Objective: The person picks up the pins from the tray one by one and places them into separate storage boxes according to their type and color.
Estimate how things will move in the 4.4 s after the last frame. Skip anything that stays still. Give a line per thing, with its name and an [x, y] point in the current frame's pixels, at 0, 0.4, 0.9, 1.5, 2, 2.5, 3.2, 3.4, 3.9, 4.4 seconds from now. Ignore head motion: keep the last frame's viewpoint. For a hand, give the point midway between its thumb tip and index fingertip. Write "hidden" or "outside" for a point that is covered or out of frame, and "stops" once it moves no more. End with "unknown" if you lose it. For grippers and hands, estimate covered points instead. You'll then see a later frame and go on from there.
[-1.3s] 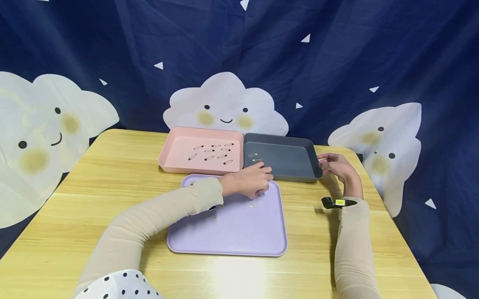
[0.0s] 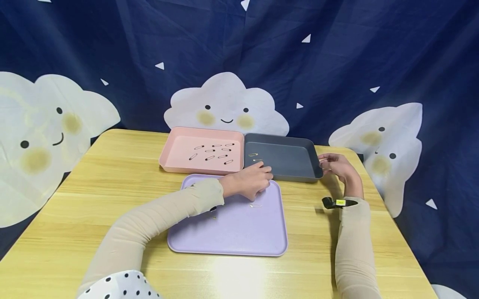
gold safety pin: hidden [261, 182] [266, 164] [272, 161] [267, 164] [263, 166] stops
left hand: [256, 193] [258, 180] [261, 163] [267, 159] [263, 163] [261, 164] [258, 164] [257, 165] [258, 177] [256, 195]

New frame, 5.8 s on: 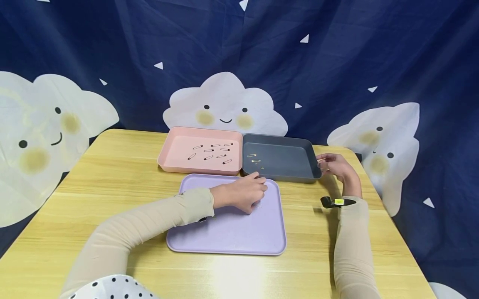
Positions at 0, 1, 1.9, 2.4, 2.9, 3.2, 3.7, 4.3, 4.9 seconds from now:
gold safety pin: hidden hidden hidden hidden [272, 176] [278, 162] [281, 157] [279, 157] [277, 160]
left hand: [250, 207] [254, 205] [255, 207] [259, 199] [265, 175] [271, 161] stops

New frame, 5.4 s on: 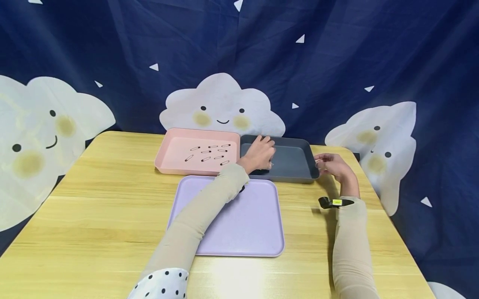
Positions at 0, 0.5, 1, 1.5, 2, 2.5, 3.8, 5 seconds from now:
gold safety pin: hidden hidden [227, 194] [227, 194] [227, 194] [227, 194] [226, 194] [236, 186]
left hand: [269, 162] [267, 158] [263, 152] [254, 157] [233, 175] [225, 189] [223, 194] [232, 182]

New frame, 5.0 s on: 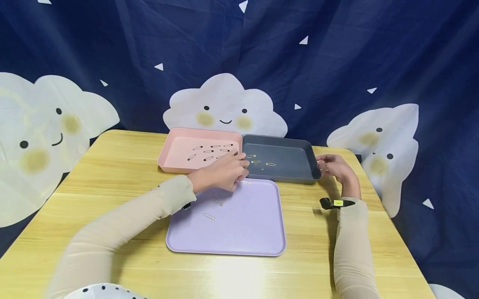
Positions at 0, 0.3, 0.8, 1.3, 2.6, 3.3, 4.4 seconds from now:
gold safety pin: [239, 185] [248, 179] hidden hidden [277, 151] [273, 155] [269, 158]
left hand: [234, 182] [244, 173] [263, 156] [275, 145] [273, 150] [270, 157] [263, 152]

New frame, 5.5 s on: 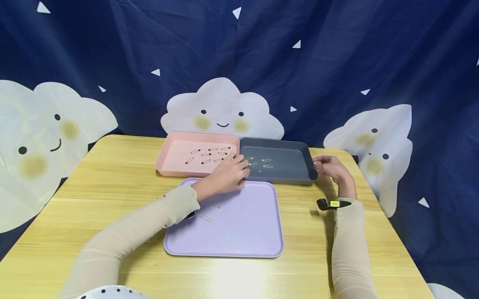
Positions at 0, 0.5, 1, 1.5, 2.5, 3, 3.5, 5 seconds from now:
gold safety pin: [245, 185] hidden hidden hidden [244, 190] [248, 192] [256, 186] [279, 167]
left hand: [241, 178] [241, 184] [240, 191] [241, 192] [239, 195] [242, 192] [253, 181] [273, 165]

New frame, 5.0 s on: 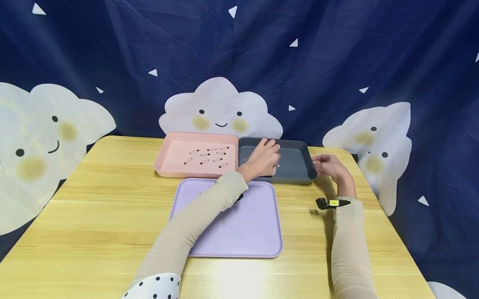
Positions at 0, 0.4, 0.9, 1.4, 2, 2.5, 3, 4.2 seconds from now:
gold safety pin: [278, 166] [275, 166] [272, 168] [270, 173] stops
left hand: [272, 164] [270, 166] [268, 169] [268, 170] [265, 166] [258, 161] [244, 161] [201, 191]

